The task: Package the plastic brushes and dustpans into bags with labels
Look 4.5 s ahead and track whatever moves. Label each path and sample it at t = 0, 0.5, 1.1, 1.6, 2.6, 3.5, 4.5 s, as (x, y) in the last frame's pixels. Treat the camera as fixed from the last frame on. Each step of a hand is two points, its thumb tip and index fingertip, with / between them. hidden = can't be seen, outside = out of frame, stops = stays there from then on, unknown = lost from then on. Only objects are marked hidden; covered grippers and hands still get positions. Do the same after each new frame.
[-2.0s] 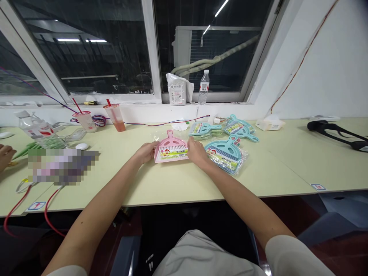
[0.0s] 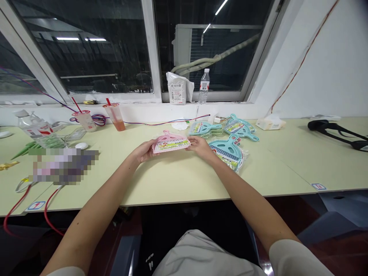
pink dustpan and brush set in clear bag: (171, 143) (172, 143) (173, 144) (173, 143) (172, 144) (174, 145) (175, 149)
left hand: (159, 141)/(163, 142) (160, 143)/(165, 142) (162, 147)/(165, 145) (160, 148)/(158, 142) (160, 153)/(153, 144) (171, 153)/(176, 142) (164, 153)/(166, 154)
right hand: (186, 149)/(186, 140) (187, 148)/(189, 141) (186, 151)/(190, 139) (188, 151)/(189, 140) (184, 153)/(185, 144) (179, 156)/(177, 160) (185, 154)/(184, 158)

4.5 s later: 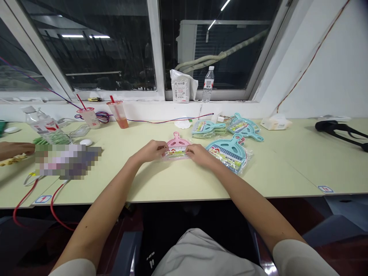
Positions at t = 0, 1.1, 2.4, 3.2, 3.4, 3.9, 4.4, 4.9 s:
left hand: (167, 151)/(169, 152) (160, 153)/(163, 155) (161, 154)/(161, 155) (160, 153)/(162, 153) (160, 152)/(162, 152) (159, 151)/(160, 152) (163, 151)/(171, 153) (164, 153)/(174, 154)
right hand: (188, 152)/(186, 156) (190, 149)/(188, 153) (191, 152)/(189, 154) (192, 149)/(187, 150) (193, 149)/(186, 151) (192, 149)/(186, 146) (184, 151)/(181, 152) (180, 155)/(174, 153)

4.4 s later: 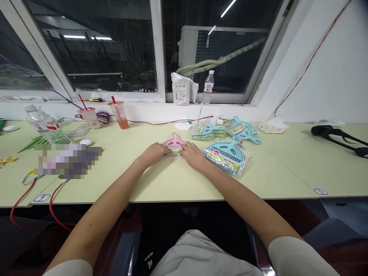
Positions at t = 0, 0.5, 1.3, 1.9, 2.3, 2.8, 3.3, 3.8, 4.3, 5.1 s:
left hand: (163, 152)/(171, 154) (164, 154)/(174, 155) (163, 154)/(172, 155) (164, 154)/(172, 155) (163, 154)/(171, 155) (160, 150)/(164, 152) (157, 151)/(157, 152) (162, 149)/(158, 151) (157, 149)/(156, 151) (167, 152)/(165, 148)
right hand: (184, 152)/(180, 153) (180, 156)/(174, 154) (180, 156)/(174, 154) (188, 154)/(183, 155) (193, 153)/(188, 155) (187, 152)/(190, 157) (189, 152)/(189, 155) (189, 152)/(189, 156) (188, 153)/(188, 158) (209, 138)/(204, 138)

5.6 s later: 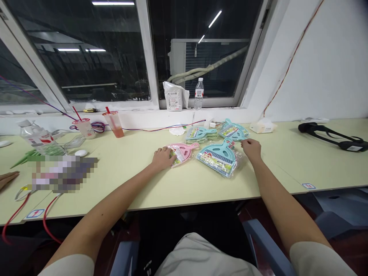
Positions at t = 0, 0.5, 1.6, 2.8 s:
left hand: (176, 156)/(172, 151) (157, 151)/(159, 151) (160, 147)/(160, 147) (163, 149)/(163, 148)
right hand: (245, 143)/(241, 142) (188, 170)/(187, 173) (161, 190)/(168, 192) (164, 178)/(170, 181)

